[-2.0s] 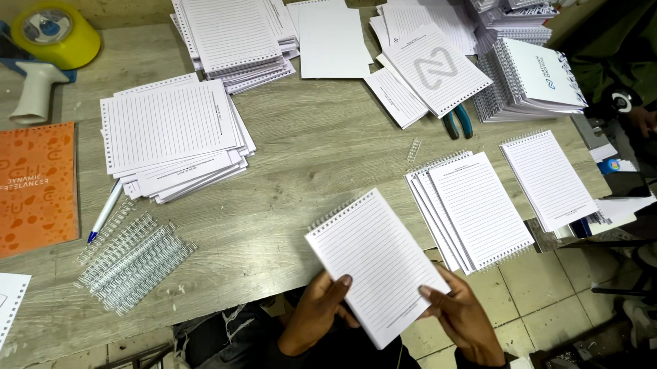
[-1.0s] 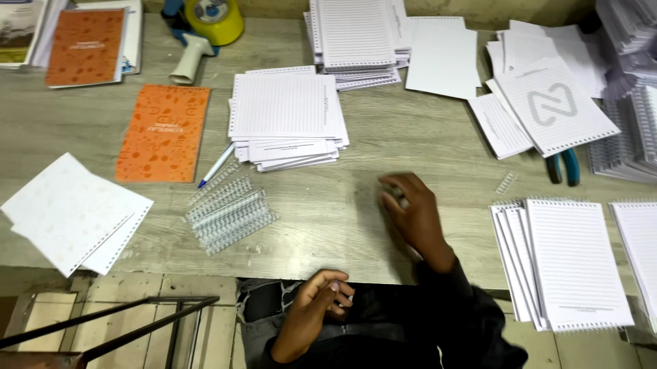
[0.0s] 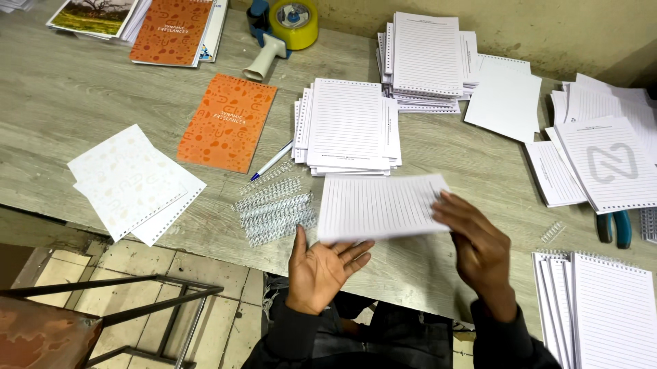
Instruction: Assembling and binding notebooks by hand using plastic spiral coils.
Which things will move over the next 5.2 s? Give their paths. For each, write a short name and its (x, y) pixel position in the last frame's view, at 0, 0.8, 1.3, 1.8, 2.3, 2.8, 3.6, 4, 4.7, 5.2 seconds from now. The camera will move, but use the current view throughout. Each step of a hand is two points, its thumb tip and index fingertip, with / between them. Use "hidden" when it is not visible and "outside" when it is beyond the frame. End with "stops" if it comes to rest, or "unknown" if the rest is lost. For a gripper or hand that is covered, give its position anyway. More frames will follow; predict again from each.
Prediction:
stack of punched lined pages: (382, 207) (380, 253) (401, 229) (413, 234) (416, 240) (405, 244) (393, 251) (399, 251) stops
left hand: (300, 228)/(351, 228) (386, 241)/(369, 251) (362, 236)/(366, 236) (385, 240)/(390, 221) (382, 244)/(393, 234) (375, 259)/(380, 248) (372, 260)/(378, 248) (257, 176)/(252, 169) (246, 159)/(226, 153) (249, 168)/(225, 161)
right hand: (447, 223)/(434, 214) (432, 260)/(462, 212) (441, 236)/(433, 218) (432, 246)/(437, 222) (430, 249)/(413, 245) (424, 276)/(413, 257) (415, 276)/(404, 260) (420, 277)/(411, 258) stops

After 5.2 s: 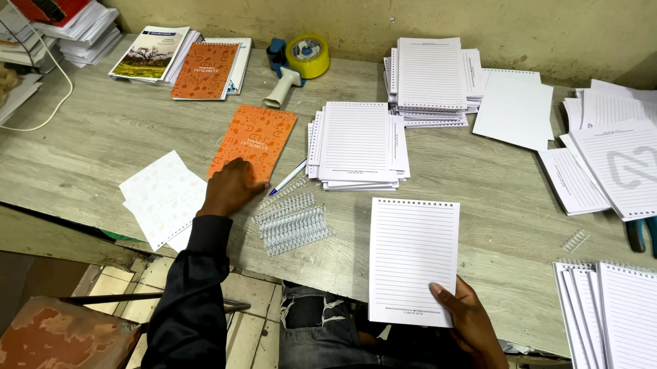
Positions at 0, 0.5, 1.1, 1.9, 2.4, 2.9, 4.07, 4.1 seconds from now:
stack of punched lined pages: (414, 261) (414, 263) (415, 262) (389, 267) (373, 276) stops
orange patterned cover: (253, 144) (254, 144) (242, 119) (403, 264) (375, 264) stops
left hand: (267, 184)/(246, 180) (267, 182)/(249, 177) (237, 147)/(236, 158) (369, 253)/(378, 238) (345, 264)/(338, 243) (348, 262)/(342, 242) stops
right hand: (434, 286)/(425, 267) (434, 287)/(425, 268) (435, 287)/(427, 267) (414, 289)/(403, 267) (500, 146)/(501, 128) (517, 141)/(510, 134) (497, 131)/(501, 143) (497, 135)/(500, 140)

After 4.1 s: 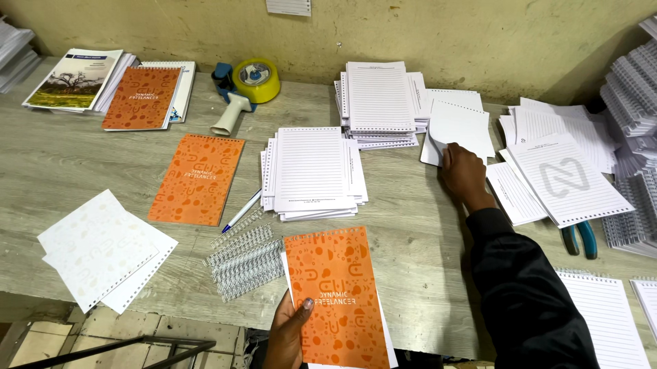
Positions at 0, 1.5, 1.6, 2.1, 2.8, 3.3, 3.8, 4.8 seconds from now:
stack of punched lined pages: (337, 305) (379, 299) (377, 307) (382, 312) (380, 288) (380, 264) (374, 260) (371, 278)
orange patterned cover: (336, 299) (383, 277) (381, 287) hidden hidden hidden (383, 236) hidden
plain white back cover: (459, 130) (377, 309) (376, 317) hidden hidden hidden hidden hidden
left hand: (310, 300)/(306, 275) (341, 315)/(326, 277) (337, 310)/(348, 292) (337, 325)/(344, 300) (333, 293)/(341, 275) (335, 284)/(345, 271) (366, 313)/(324, 265) (332, 287)/(333, 271)
right hand: (444, 152)/(447, 157) (402, 302)/(405, 289) (399, 305)/(403, 288) (422, 305)/(405, 296) (395, 293)/(386, 291) (394, 284)/(394, 301) (393, 308)/(389, 310) (393, 289)/(387, 279)

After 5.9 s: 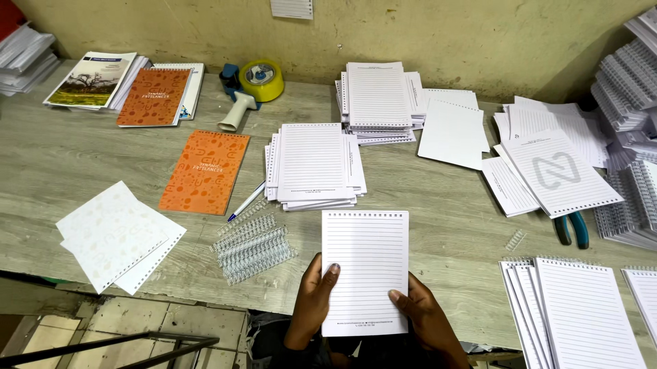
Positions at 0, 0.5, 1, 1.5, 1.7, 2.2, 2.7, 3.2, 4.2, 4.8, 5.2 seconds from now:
stack of punched lined pages: (364, 272) (370, 290) (374, 285) (376, 286) (374, 286) (377, 285) (382, 288) (371, 349) (365, 339) (361, 259) (361, 255)
spiral binding coil: (242, 217) (242, 217) (242, 217) (234, 208) (222, 201) (313, 248) (332, 248) (332, 248) (331, 250) (402, 337) (389, 335)
left hand: (336, 265)/(336, 247) (343, 283)/(344, 283) (224, 232)/(212, 224) (207, 222)/(213, 219) (201, 219)/(216, 216) (311, 255)/(311, 257) (341, 270)/(345, 254) (365, 317)/(376, 316) (341, 351)/(353, 334) (341, 277)/(350, 263) (342, 277)/(349, 264)
right hand: (391, 292)/(381, 271) (390, 296)/(385, 275) (392, 294)/(387, 272) (396, 294)/(389, 271) (396, 295)/(389, 272) (398, 295)/(392, 272) (402, 301)/(397, 277) (385, 317)/(379, 291) (351, 266)/(352, 241) (418, 347)/(418, 341) (394, 332)/(397, 330)

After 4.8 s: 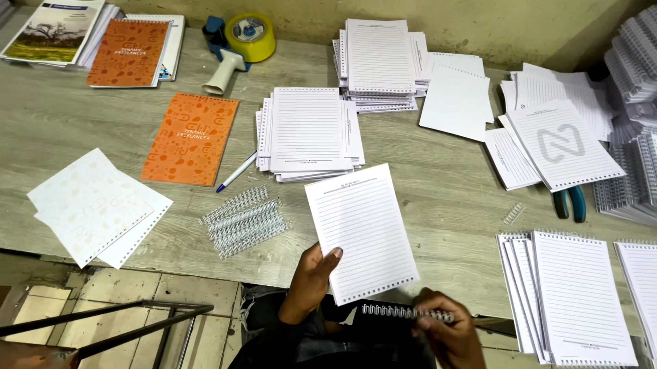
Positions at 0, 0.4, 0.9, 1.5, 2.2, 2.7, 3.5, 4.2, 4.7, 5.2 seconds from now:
stack of punched lined pages: (361, 233) (361, 228) (359, 230) (357, 231) (352, 234) (353, 260) (347, 269) (350, 268) (352, 274) (372, 290)
spiral binding coil: (407, 313) (392, 310) (392, 301) (389, 289) (395, 288) (386, 311) (365, 325) (361, 325) (360, 332) (326, 327)
left hand: (340, 251)/(350, 236) (341, 250)/(348, 237) (339, 252)/(346, 239) (339, 254)/(346, 243) (339, 266)/(344, 254) (355, 304)/(354, 288) (349, 329)/(345, 322) (343, 328)/(342, 326) (335, 325)/(337, 314) (331, 316)/(332, 302)
right hand: (417, 319)/(416, 313) (392, 304)/(396, 302) (398, 288)/(403, 284) (389, 282)/(389, 276) (366, 292)/(369, 293) (365, 314)/(362, 312) (382, 320)/(381, 318) (383, 317)/(381, 325) (381, 317)/(379, 332) (373, 325)/(364, 326)

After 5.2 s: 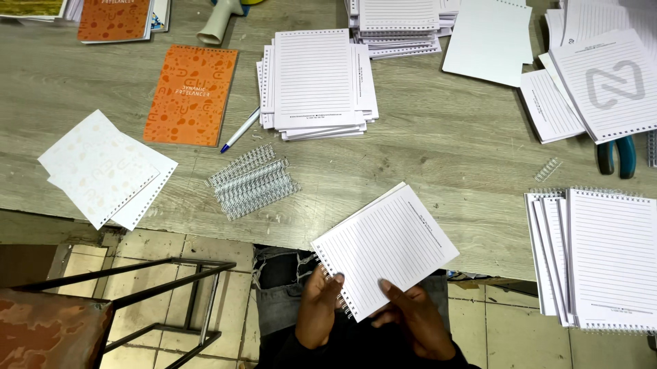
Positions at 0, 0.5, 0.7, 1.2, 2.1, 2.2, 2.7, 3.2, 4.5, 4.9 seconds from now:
stack of punched lined pages: (383, 249) (364, 286) (368, 257) (399, 222) (396, 184) (397, 192) (399, 200) (390, 209) (638, 266) (633, 261)
spiral binding coil: (333, 286) (302, 274) (302, 226) (407, 203) (403, 162) (403, 176) (413, 128) (377, 138) outside (642, 330)
left hand: (341, 274)/(343, 260) (318, 264)/(314, 251) (311, 239)/(320, 242) (396, 215)/(377, 182) (359, 190)/(363, 189) (358, 190)/(360, 189) (378, 190)/(374, 193) (376, 230)/(380, 242) (376, 246)/(386, 259) (343, 220)/(352, 227)
right hand: (383, 283)/(375, 284) (414, 277)/(403, 272) (416, 271)/(410, 266) (430, 219)/(427, 218) (411, 197)/(417, 190) (409, 197)/(416, 188) (419, 202)/(420, 196) (432, 256)/(427, 235) outside/(655, 333) (607, 301)/(591, 307)

